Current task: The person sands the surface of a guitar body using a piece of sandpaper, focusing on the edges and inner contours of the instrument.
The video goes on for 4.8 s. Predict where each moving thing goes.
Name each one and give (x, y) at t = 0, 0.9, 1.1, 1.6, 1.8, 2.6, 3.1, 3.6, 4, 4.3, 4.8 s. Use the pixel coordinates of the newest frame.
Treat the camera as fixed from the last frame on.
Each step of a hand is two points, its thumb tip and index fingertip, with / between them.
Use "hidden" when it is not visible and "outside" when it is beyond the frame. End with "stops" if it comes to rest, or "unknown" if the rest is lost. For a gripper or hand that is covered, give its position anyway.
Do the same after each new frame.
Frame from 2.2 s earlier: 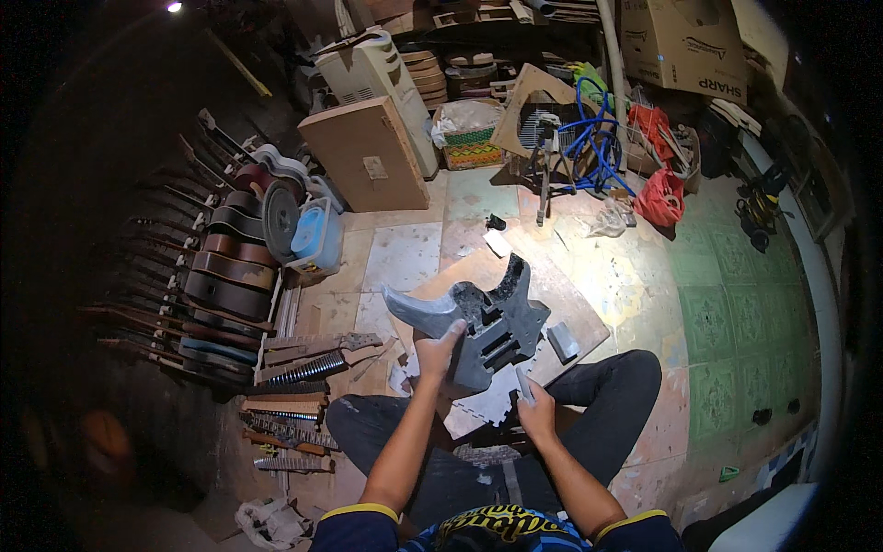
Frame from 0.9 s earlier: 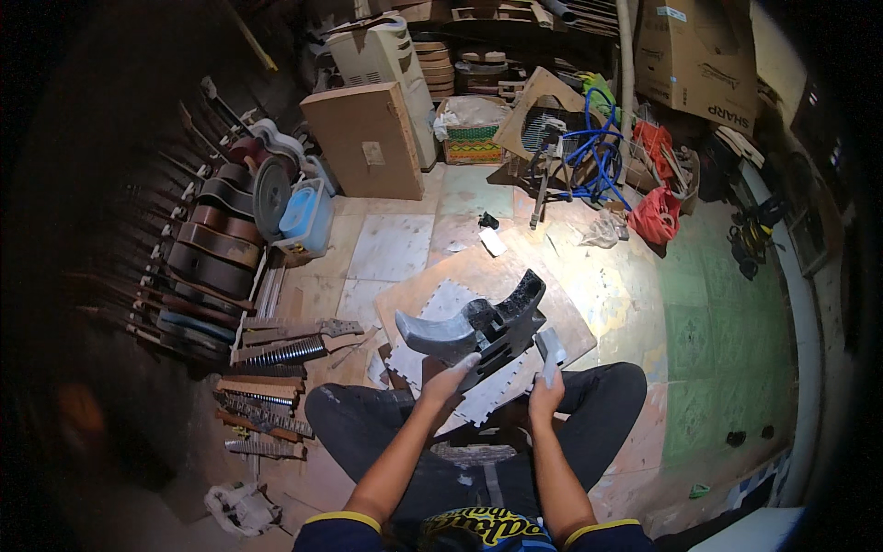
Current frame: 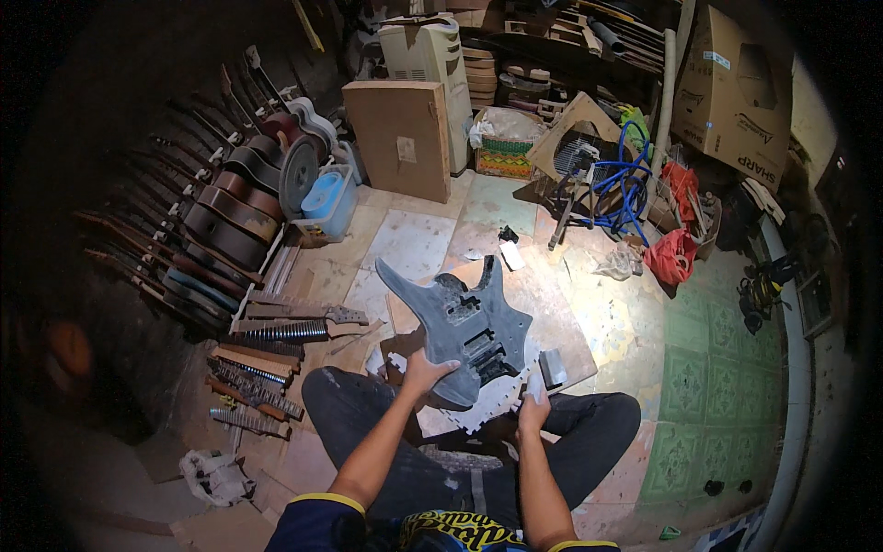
grey electric guitar body: (464, 331) (463, 356) (456, 370) (450, 371) (451, 367) (491, 364) (504, 353) (510, 366) (522, 373) stops
small folded whitish sandpaper: (534, 385) (528, 377) (518, 331) (476, 322) (472, 331) (518, 342) (505, 337) (512, 357) (527, 367) (561, 355) (554, 360)
left hand: (456, 364)/(443, 349) (441, 361)/(429, 335) (442, 366)/(435, 341) (436, 366)/(432, 349) (438, 363)/(434, 345) (470, 367)/(471, 340) (481, 364)/(477, 324) (490, 383)/(479, 349) (494, 394)/(492, 359) (489, 393)/(485, 359) (491, 403)/(488, 365)
right hand: (526, 394)/(535, 381) (524, 386)/(533, 362) (523, 355)/(521, 322) (481, 355)/(466, 330) (481, 357)/(461, 335) (521, 373)/(509, 342) (504, 377)/(504, 335) (520, 392)/(515, 351) (530, 395)/(528, 358) (563, 387)/(561, 355) (555, 391)/(548, 361)

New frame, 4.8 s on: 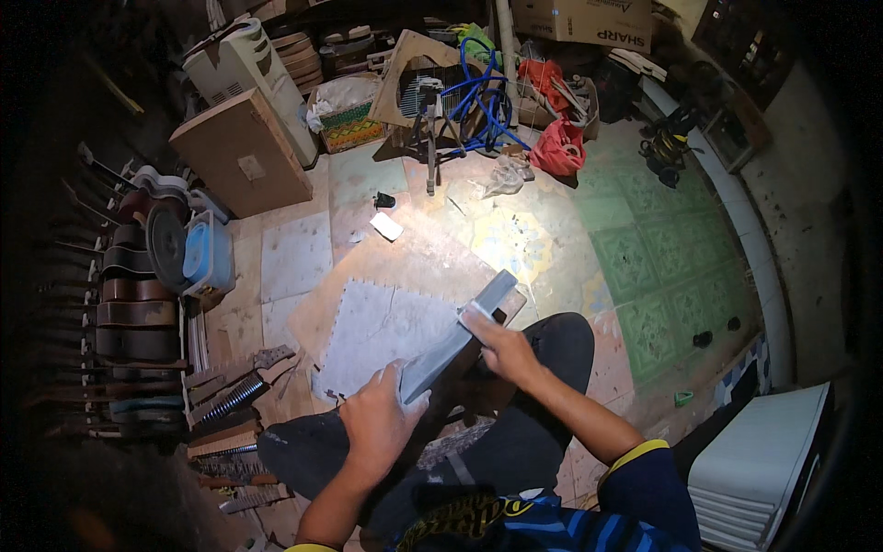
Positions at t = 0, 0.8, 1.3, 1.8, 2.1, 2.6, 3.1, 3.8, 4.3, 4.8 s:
grey electric guitar body: (444, 353) (436, 340) (430, 324) (429, 323) (435, 321) (425, 322) (436, 322) (467, 336) (456, 362) (453, 384)
small folded whitish sandpaper: (472, 315) (466, 298) (405, 336) (400, 340) (412, 329) (435, 290) (452, 285) (444, 367) (463, 394) (492, 370)
left hand: (423, 398)/(398, 364) (414, 372)/(385, 333) (398, 367)/(370, 308) (400, 370)/(380, 300) (409, 371)/(388, 299) (428, 347)/(395, 303) (445, 346)/(419, 306) (466, 384)/(446, 338) (479, 407)/(468, 362) (461, 434)/(461, 386)
right hand: (490, 344)/(466, 319) (461, 343)/(453, 304) (430, 360)/(405, 325) (423, 370)/(394, 337) (440, 351)/(414, 319) (452, 340)/(422, 303) (476, 320)/(448, 285) (486, 385)/(442, 362) (502, 412)/(463, 401) (536, 386)/(493, 369)

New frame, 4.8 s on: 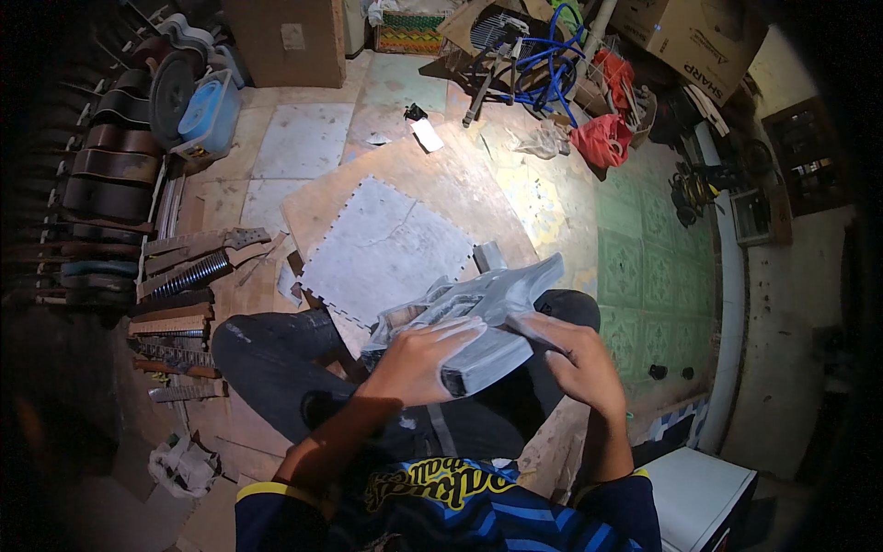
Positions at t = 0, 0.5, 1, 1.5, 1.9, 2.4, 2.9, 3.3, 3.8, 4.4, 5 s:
grey electric guitar body: (469, 324) (458, 326) (465, 325) (462, 318) (461, 302) (460, 295) (462, 283) (451, 268) (438, 261) (399, 252) (371, 247)
small folded whitish sandpaper: (520, 323) (497, 296) (556, 266) (500, 280) (522, 257) (495, 267) (539, 226) (464, 246) (479, 222) (474, 203) (500, 202)
left hand: (459, 381)/(479, 329) (424, 377)/(433, 337) (433, 374)/(445, 336) (421, 368)/(425, 325) (413, 359)/(407, 314) (418, 348)/(403, 305) (428, 329)/(412, 286) (427, 307)/(406, 272) (421, 286)/(403, 254) (359, 257)/(334, 221) (307, 230)/(305, 227)
right hand: (558, 354)/(522, 322) (520, 317)/(496, 293) (572, 286)/(554, 264) (525, 307)/(503, 281) (538, 295)/(524, 257) (503, 310)/(494, 266) (539, 254)/(540, 219) (471, 295)/(470, 239) (470, 264)/(477, 213) (465, 239)/(463, 197) (499, 217)/(499, 200)

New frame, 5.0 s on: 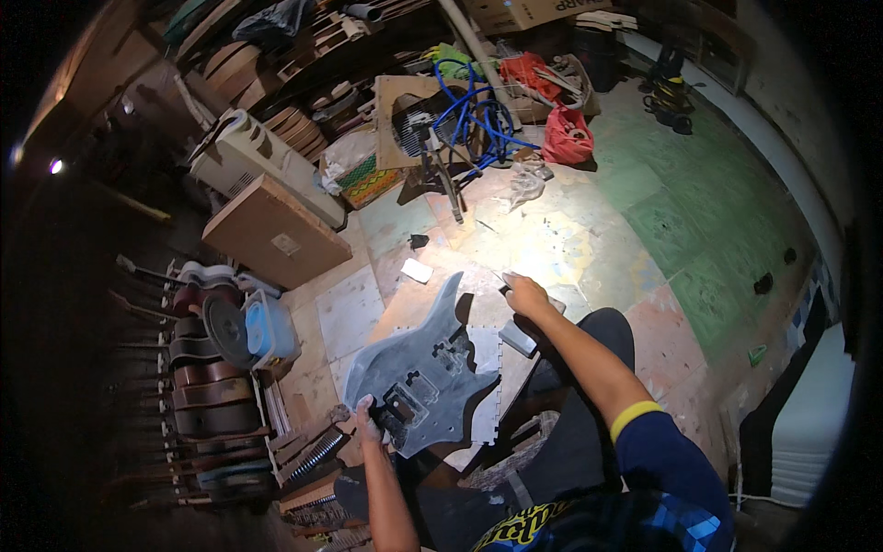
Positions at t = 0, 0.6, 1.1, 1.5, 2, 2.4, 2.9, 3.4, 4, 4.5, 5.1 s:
grey electric guitar body: (421, 381) (428, 390) (438, 388) (445, 390) (451, 386) (453, 387) (452, 387) (448, 392) stops
small folded whitish sandpaper: (505, 279) (516, 304) (493, 322) (498, 337) (483, 373) (488, 373) (477, 371) (472, 362) (466, 361) (494, 358) (476, 386)
left hand: (366, 394)/(366, 391) (377, 409)/(398, 402) (391, 411)/(409, 417) (404, 410)/(416, 428) (422, 415)/(431, 428) (424, 415)/(431, 428) (424, 414)/(434, 427) (424, 419)/(431, 431) stops
right hand: (512, 291)/(505, 277) (525, 316)/(517, 298) (508, 339)/(492, 320) (513, 350)/(496, 333) (502, 393)/(481, 376) (507, 386)/(490, 369) (491, 382)/(475, 367) (474, 380)/(476, 357) (464, 380)/(471, 355) (502, 372)/(493, 352) (497, 397)/(475, 381)

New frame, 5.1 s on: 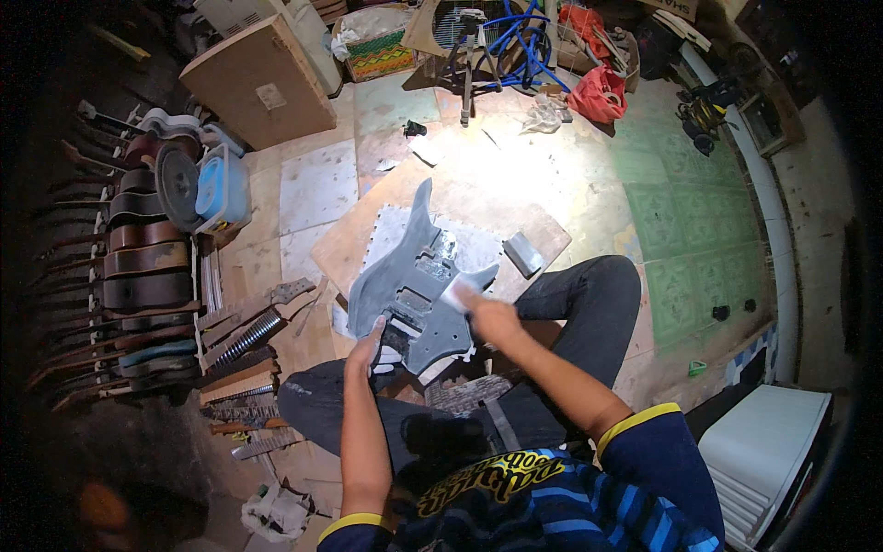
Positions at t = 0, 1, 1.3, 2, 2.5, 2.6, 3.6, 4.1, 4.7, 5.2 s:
small folded whitish sandpaper: (458, 294) (443, 313) (433, 338) (466, 259) (479, 238) (479, 239) (482, 253) (479, 255) (447, 210) (428, 219)
red sandpaper sheet with white back: (339, 317) (339, 317) (339, 317) (339, 317) (339, 317) (339, 317) (329, 324) (326, 327) (322, 272) (344, 269)
left hand: (381, 316)/(391, 336) (385, 314)/(390, 330) (386, 315)/(385, 327) (391, 311)/(386, 328) (319, 287)/(320, 296) (315, 291)/(316, 298) (349, 324)/(346, 331) (335, 324)/(325, 333) (358, 279)/(342, 274) (392, 276)/(372, 273)
right hand: (477, 311)/(458, 288) (465, 325)/(458, 313) (460, 353)/(433, 336) (481, 276)/(469, 250) (461, 264)/(479, 229) (454, 266)/(473, 231) (453, 288)/(476, 259) (457, 286)/(470, 252) (451, 221)/(451, 201) (442, 222)/(431, 216)

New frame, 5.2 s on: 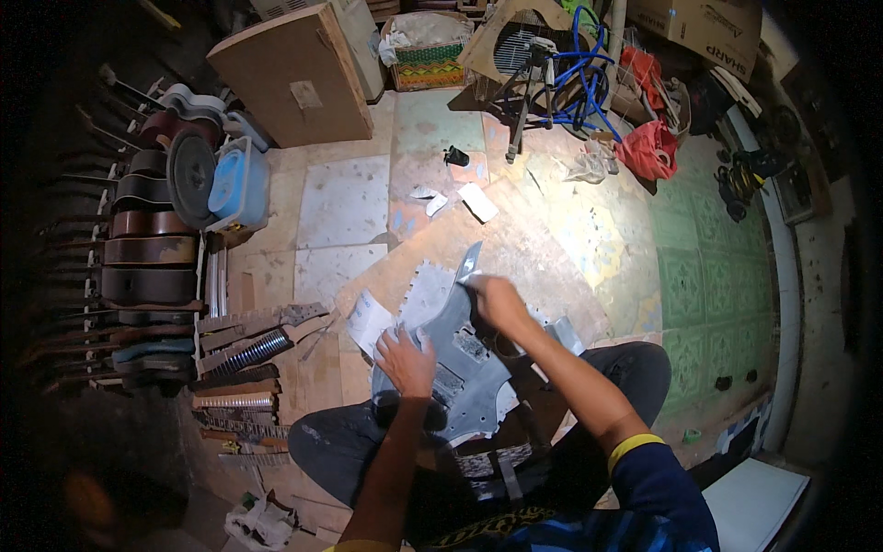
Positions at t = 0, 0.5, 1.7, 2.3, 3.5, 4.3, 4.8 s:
grey electric guitar body: (444, 359) (453, 353) (457, 355) (452, 366) (505, 542) stops
small folded whitish sandpaper: (469, 280) (488, 238) (484, 254) (474, 300) (534, 358) stops
red sandpaper sheet with white back: (368, 322) (369, 321) (373, 319) (370, 322) (480, 474) (501, 487) (583, 458)
left hand: (420, 335)/(398, 327) (425, 333)/(403, 323) (427, 332)/(404, 324) (421, 331)/(398, 323) (454, 462)/(431, 412) (482, 432)/(482, 431) (363, 391)/(359, 396)
right hand: (483, 287)/(472, 277) (493, 261)/(484, 249) (493, 278)/(477, 257) (496, 312)/(480, 298) (507, 439)/(502, 426) (507, 458)/(503, 442) (620, 441)/(629, 432)

